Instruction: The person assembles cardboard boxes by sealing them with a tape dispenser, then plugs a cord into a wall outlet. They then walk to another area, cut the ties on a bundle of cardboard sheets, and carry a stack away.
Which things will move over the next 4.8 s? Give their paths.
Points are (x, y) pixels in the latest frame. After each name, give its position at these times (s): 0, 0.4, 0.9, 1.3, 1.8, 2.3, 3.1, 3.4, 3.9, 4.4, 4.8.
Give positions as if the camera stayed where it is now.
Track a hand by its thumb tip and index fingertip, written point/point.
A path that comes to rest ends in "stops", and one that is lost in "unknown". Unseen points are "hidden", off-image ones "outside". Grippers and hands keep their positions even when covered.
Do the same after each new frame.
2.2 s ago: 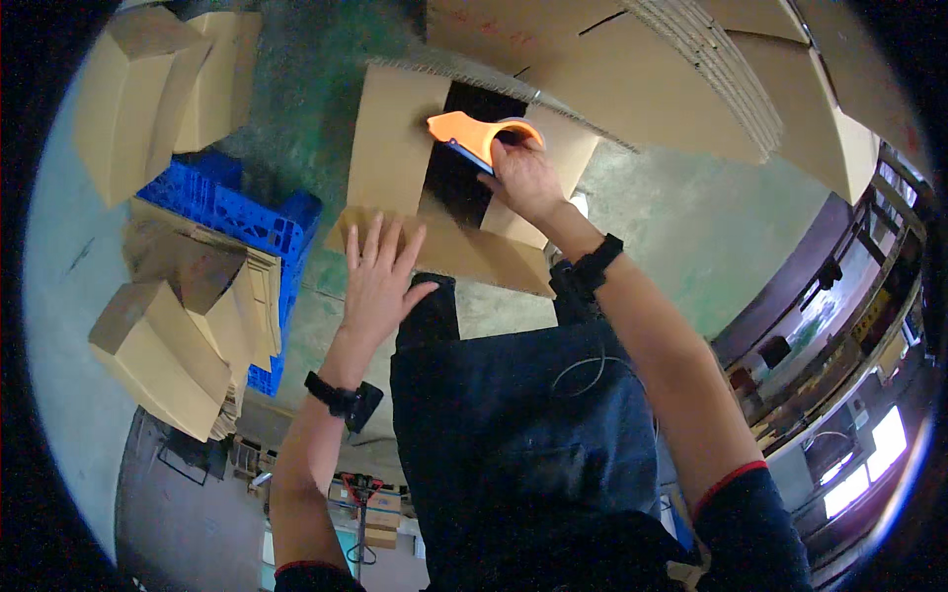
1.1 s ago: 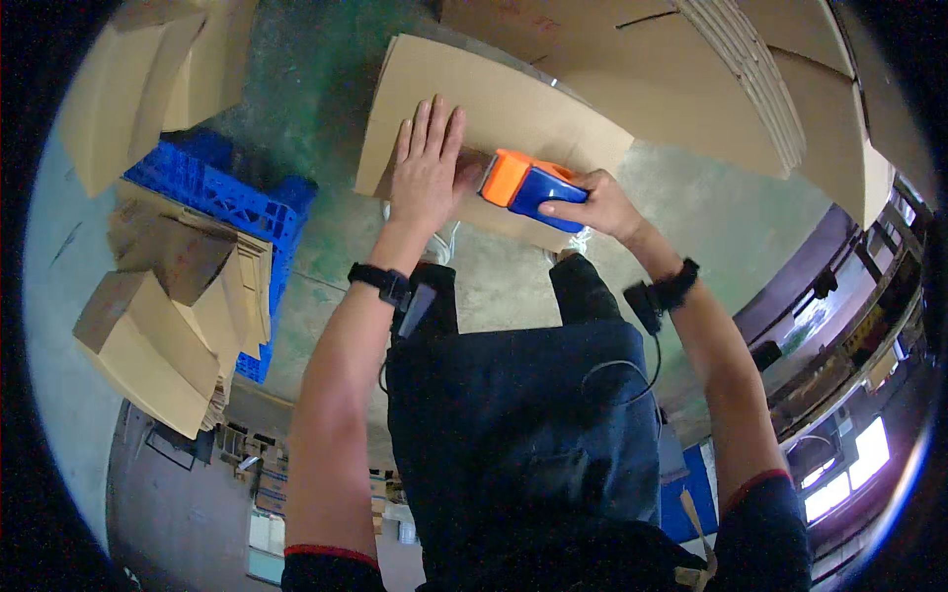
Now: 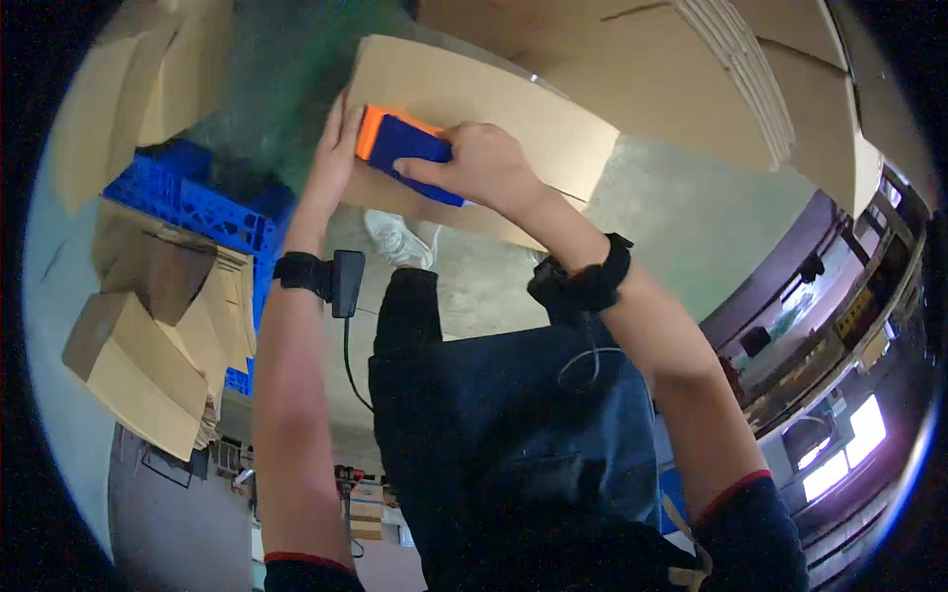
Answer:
orange and blue tape dispenser: (407, 152) (608, 226) (601, 222) (617, 201) (401, 231) (367, 339) (768, 174) (698, 115) (653, 186) (527, 164) (506, 117)
brown cardboard box: (481, 136) (460, 148) (458, 147) (493, 149) (337, 344) (311, 374) stops
brown cardboard box: hidden hidden hidden hidden hidden hidden (613, 48) (585, 81) (490, 183) (479, 168) (492, 149)
left hand: (344, 107)/(327, 93) (351, 114)/(324, 90) (557, 216)/(576, 172) (430, 84)/(406, 57) (307, 432)/(311, 401) (364, 389)/(350, 387) (641, 77)/(654, 33) (564, 80)/(554, 28) (332, 176)/(315, 127) (449, 169)/(424, 98) (414, 236)/(400, 171)
right hand: (405, 177)/(455, 168) (610, 243)/(620, 235) (598, 226)/(609, 231) (589, 198)/(584, 202) (412, 288)/(434, 265) (366, 390)/(367, 366) (734, 194)/(730, 192) (672, 154)/(702, 138) (601, 213)/(617, 215) (543, 201)/(547, 180) (511, 163)/(521, 141)

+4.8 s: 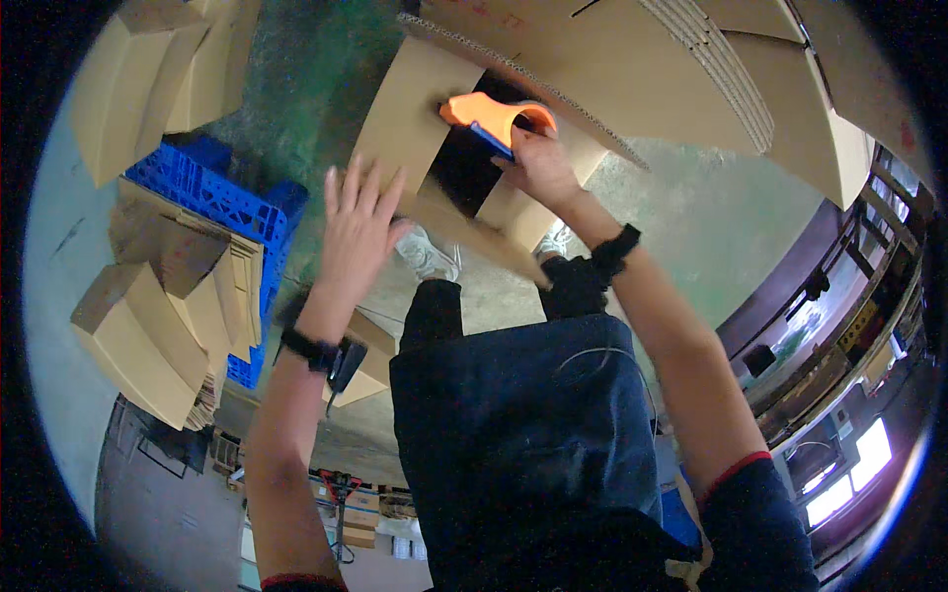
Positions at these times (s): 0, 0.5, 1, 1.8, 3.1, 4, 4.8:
orange and blue tape dispenser: (496, 121) (557, 85) (527, 131) (517, 201) (586, 244) (585, 196) hidden
brown cardboard box: (481, 148) (466, 155) (482, 153) (460, 152) (474, 158) (462, 143) hidden
left hand: (408, 223)/(398, 163) (432, 165)/(340, 136) (445, 168)/(399, 108) (470, 162)/(475, 157) (453, 158)/(432, 108) (348, 94)/(338, 99) unknown
right hand: (500, 162)/(510, 143) (523, 123)/(538, 105) (491, 156)/(510, 124) (528, 224)/(532, 217) (587, 259)/(605, 265) (567, 192)/(559, 194) unknown

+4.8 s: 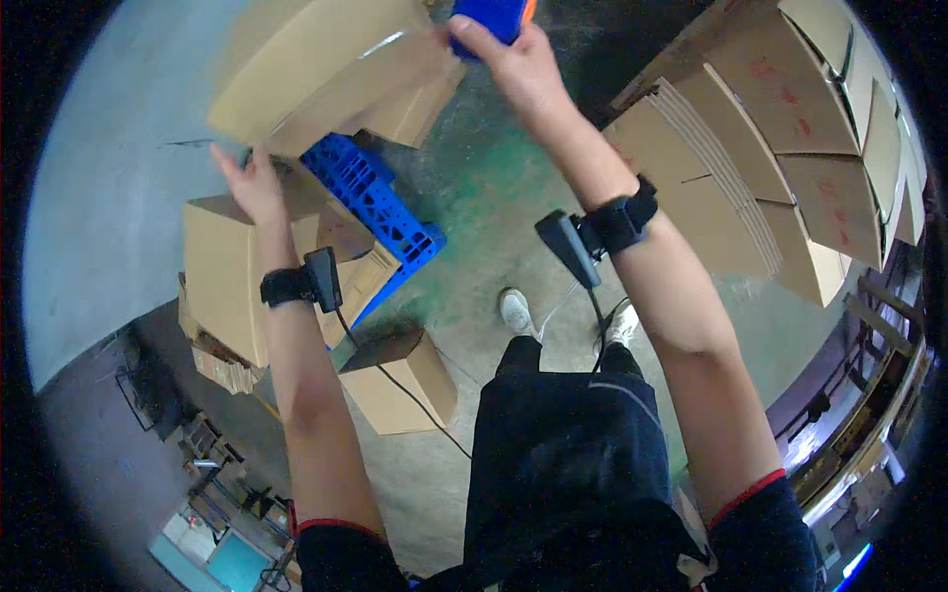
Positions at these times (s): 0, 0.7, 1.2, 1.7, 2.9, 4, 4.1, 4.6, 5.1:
orange and blue tape dispenser: (490, 21) (714, 313) (754, 239) (693, 301) (620, 260) (631, 275) (628, 291) (623, 282) (589, 247)
brown cardboard box: (326, 74) (345, 50) stops
brown cardboard box: hidden (695, 196) (680, 205) (611, 261) (604, 271) (606, 254) (609, 255) (611, 254) (604, 261)
left hand: (258, 143)/(234, 139) (709, 224)/(722, 205) (686, 230)/(693, 206) (557, 207)/(553, 187) (556, 317)/(572, 277) (597, 273)/(602, 235) (597, 268)/(607, 236) (594, 246)/(596, 248) (549, 202)/(533, 193)
right hand: (459, 34)/(461, 35) (698, 320)/(692, 324) (733, 256)/(744, 251) (665, 313)/(681, 315) (619, 280)/(627, 271) (640, 288)/(636, 300) (635, 302)/(633, 307) (628, 297)/(626, 296) (584, 257)/(599, 264)

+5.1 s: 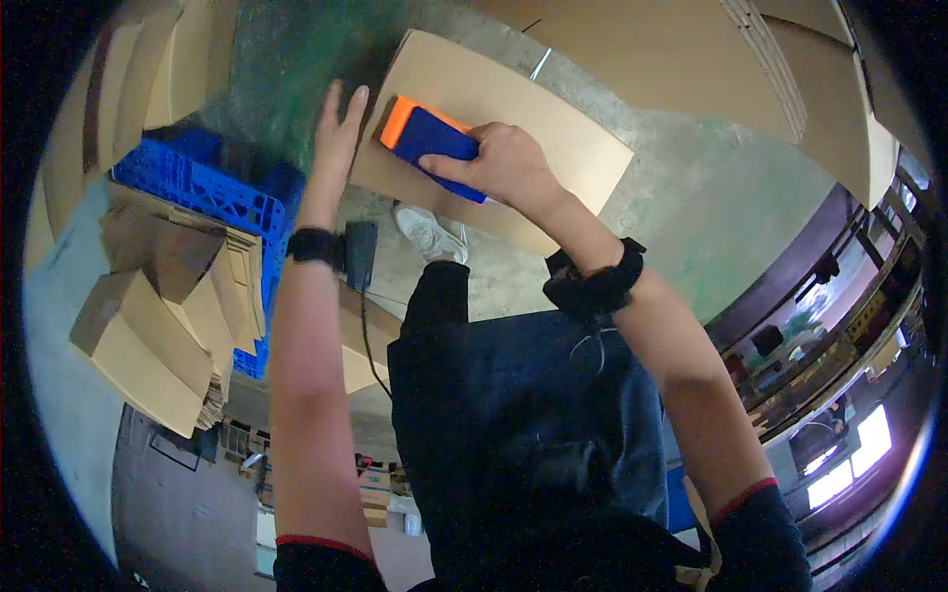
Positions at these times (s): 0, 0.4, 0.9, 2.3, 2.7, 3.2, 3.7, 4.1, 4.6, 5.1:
orange and blue tape dispenser: (432, 147) (608, 241) (626, 249) hidden hidden (700, 172) (755, 59) (665, 121) (670, 186) (592, 193)
brown cardboard box: hidden hidden hidden hidden hidden outside (659, 7) (541, 64) (493, 112) (481, 111)
left hand: (356, 96)/(339, 89) (370, 104)/(358, 84) (562, 228)/(585, 181) unknown
right hand: (421, 173)/(466, 164) (606, 259)/(617, 249) (621, 262)/(626, 255) unknown

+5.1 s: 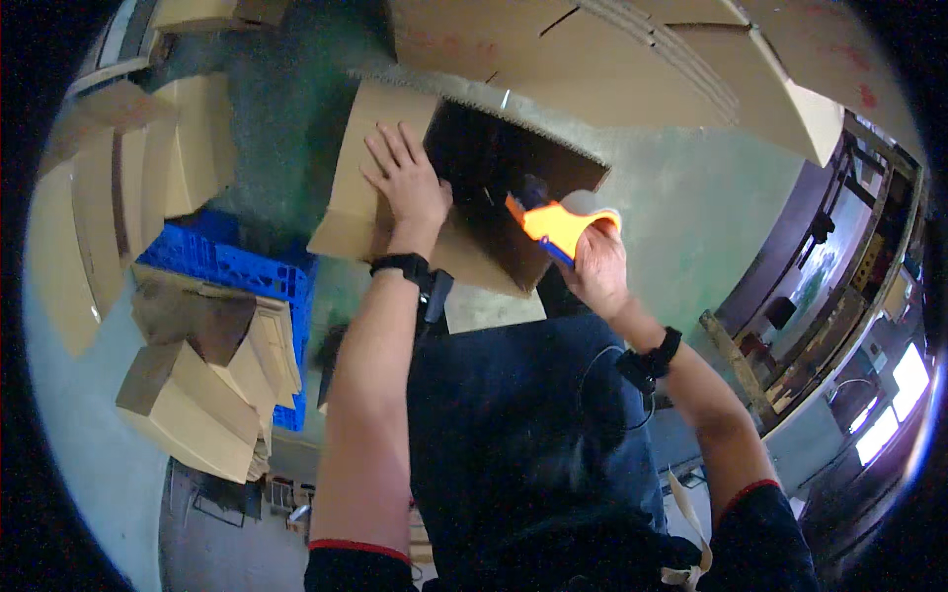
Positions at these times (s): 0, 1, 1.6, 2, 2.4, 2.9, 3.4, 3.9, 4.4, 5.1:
orange and blue tape dispenser: (560, 226) (519, 96) (483, 196) (506, 209) (462, 191) (402, 175) (580, 232) (608, 238) (584, 191) (462, 165)
brown cardboard box: (459, 181) (441, 165) (449, 159) (449, 160) (449, 160) (449, 160) (461, 167) (457, 167) (464, 168) (175, 121)
left hand: (432, 179)/(403, 125) (434, 184)/(343, 164) (448, 183)/(431, 141) (447, 178)/(455, 172) (344, 161)/(354, 159) (332, 135)/(314, 121) (355, 140)/(338, 123) (542, 231)/(555, 180) (398, 136)/(377, 118) unknown
right hand: (563, 257)/(566, 233) (493, 149)/(509, 130) (500, 214)/(513, 221) (515, 226)/(525, 221) (472, 217)/(478, 197) (392, 192)/(439, 184) (577, 246)/(596, 240) (599, 245)/(609, 244) (557, 200)/(555, 197) (385, 217)/(412, 154)

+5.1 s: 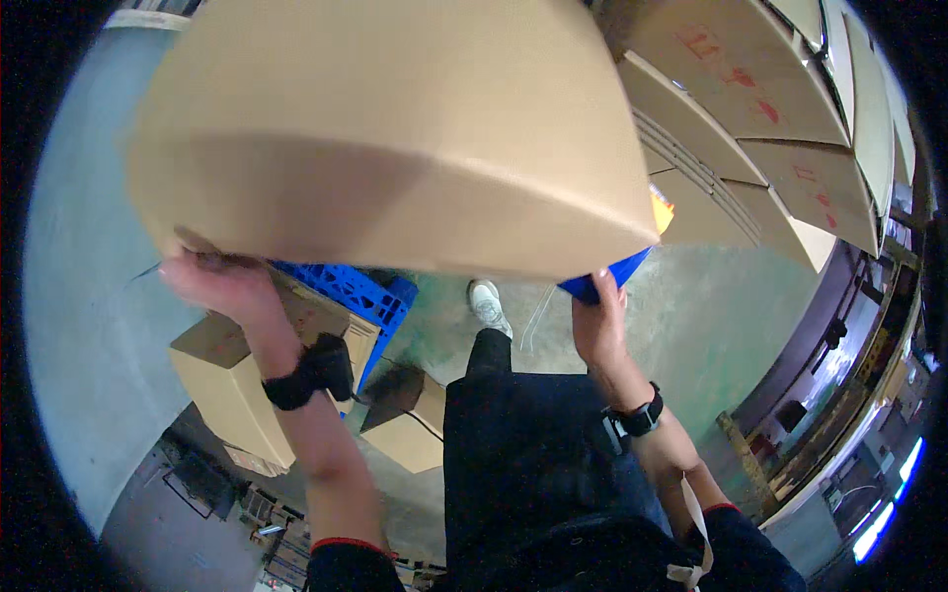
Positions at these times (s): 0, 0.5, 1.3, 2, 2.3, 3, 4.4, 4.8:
orange and blue tape dispenser: (630, 255) (496, 92) (672, 291) (730, 220) (685, 273) (626, 296) (613, 235) (603, 293)
brown cardboard box: (393, 141) (349, 37) stops
brown cardboard box: hidden hidden (664, 188) (656, 209) (593, 242) (578, 268) (579, 256) (583, 254)
left hand: (172, 238)/(197, 209) (372, 168)/(367, 149) (660, 224)/(666, 201) (661, 224)/(664, 198) (518, 219)/(493, 202) (560, 264)/(551, 216) (560, 268)/(558, 228) (554, 249)/(558, 230)
right hand: (598, 269)/(595, 241) (469, 135)/(472, 130) (653, 306)/(652, 307) (712, 247)/(728, 233) (671, 301)/(684, 286) (621, 316)/(628, 299) (603, 266)/(607, 261) (608, 310)/(611, 308)

